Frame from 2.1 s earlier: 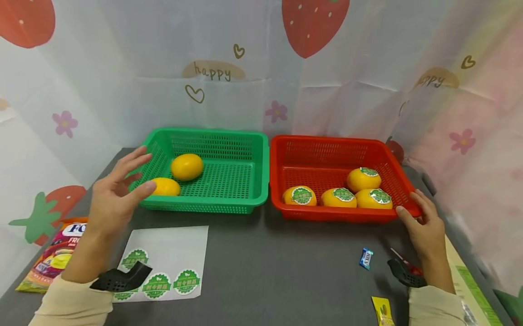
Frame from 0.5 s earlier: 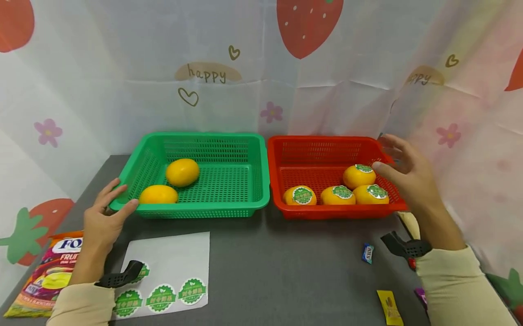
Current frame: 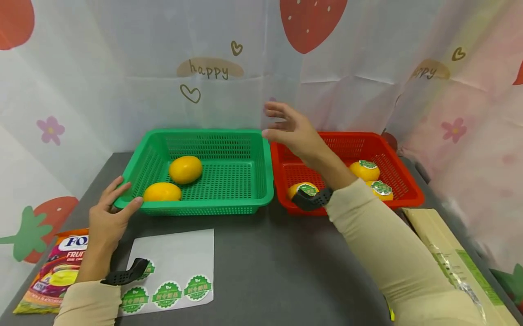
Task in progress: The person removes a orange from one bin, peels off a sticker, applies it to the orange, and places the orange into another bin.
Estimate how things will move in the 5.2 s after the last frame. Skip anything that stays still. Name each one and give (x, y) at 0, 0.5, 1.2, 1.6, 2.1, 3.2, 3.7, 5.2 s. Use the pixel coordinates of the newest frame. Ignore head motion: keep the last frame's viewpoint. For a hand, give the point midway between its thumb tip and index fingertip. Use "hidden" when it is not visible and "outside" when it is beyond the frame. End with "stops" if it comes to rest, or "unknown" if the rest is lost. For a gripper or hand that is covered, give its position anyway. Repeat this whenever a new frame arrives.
orange: (186, 169) (186, 169) (184, 170) (196, 183) (207, 163) (279, 244) stops
left hand: (141, 189) (141, 188) (140, 190) (140, 189) (140, 190) (136, 183) (144, 213) (146, 243)
right hand: (261, 121) (201, 139) (184, 159) (190, 171) (201, 159) (271, 228) (270, 236) (271, 237)

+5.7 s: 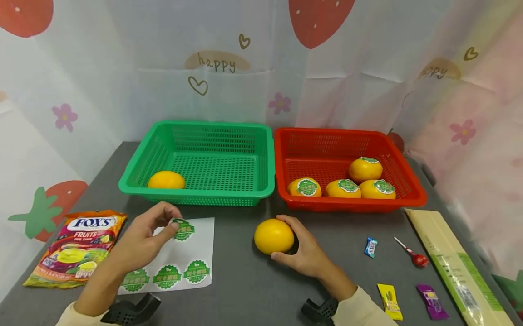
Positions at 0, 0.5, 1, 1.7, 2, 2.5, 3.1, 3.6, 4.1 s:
round green and white sticker: (181, 230) (264, 234) (273, 233) (273, 229) (273, 231) stops
left hand: (184, 218) (260, 222) (272, 223) (277, 230) (276, 226) (270, 216) (269, 220) (271, 223) (272, 226)
right hand: (270, 230) (270, 230) (270, 230) (270, 230) (270, 230) (272, 223) (277, 219) (321, 192) (402, 178)

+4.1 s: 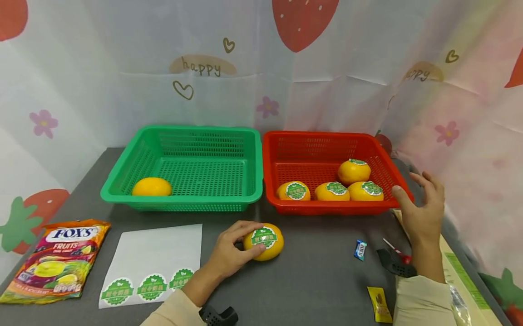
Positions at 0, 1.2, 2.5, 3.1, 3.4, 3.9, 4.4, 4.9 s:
orange: (264, 242) (303, 174) (321, 176) stops
round green and white sticker: (263, 238) (302, 167) (328, 170) stops
left hand: (261, 231) (297, 172) (320, 158) (249, 162) (177, 170) (121, 175) (124, 184) (126, 185)
right hand: (389, 179) (381, 188) (381, 188) (382, 188) (381, 188) (381, 188) (387, 181) (352, 125)

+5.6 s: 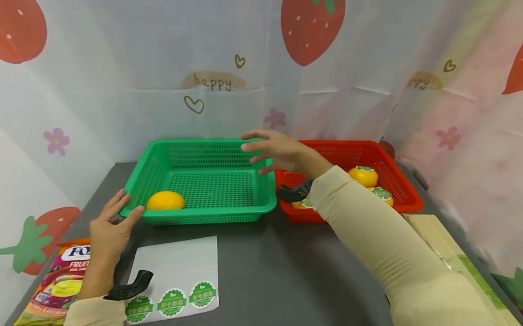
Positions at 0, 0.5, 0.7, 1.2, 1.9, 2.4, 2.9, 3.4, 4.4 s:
orange: (166, 203) (166, 203) (166, 203) (166, 203) (174, 200) (217, 187) (276, 243) (280, 255) (281, 248)
left hand: (141, 197) (140, 198) (141, 198) (141, 197) (141, 198) (140, 198) (141, 197) (166, 207) (208, 275)
right hand: (240, 145) (199, 170) (186, 178) (168, 189) (175, 194) (217, 183) (273, 235) (276, 245) (276, 244)

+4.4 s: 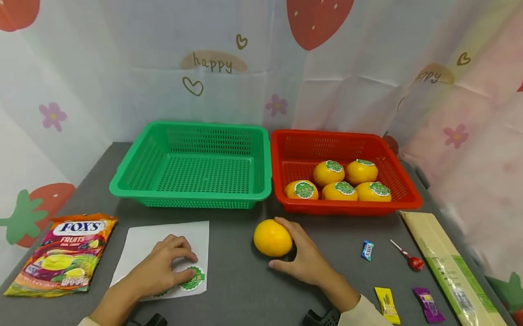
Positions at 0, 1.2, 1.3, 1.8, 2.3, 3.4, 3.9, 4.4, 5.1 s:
round green and white sticker: (192, 278) (192, 276) (192, 276) (196, 272) (253, 248) (273, 239) stops
left hand: (199, 260) (195, 261) (195, 261) (198, 257) (250, 233) (279, 241) (275, 233) (266, 224) (268, 224)

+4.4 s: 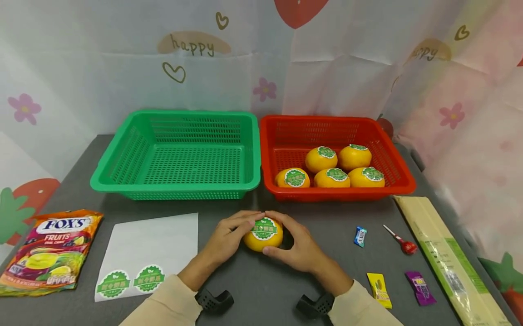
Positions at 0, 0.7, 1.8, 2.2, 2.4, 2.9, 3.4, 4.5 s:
orange: (263, 234) (262, 235) (264, 235) (265, 236) (265, 236) (262, 236) (279, 166) (289, 158)
round green and white sticker: (264, 228) (262, 230) (265, 230) (265, 230) (266, 230) (263, 230) (277, 157) hidden
left hand: (257, 216) (258, 215) (257, 213) (263, 223) (265, 226) (263, 227) (278, 163) (294, 146)
right hand: (262, 226) (260, 228) (266, 217) (292, 199) (359, 169) (388, 172) (383, 175) (385, 175)

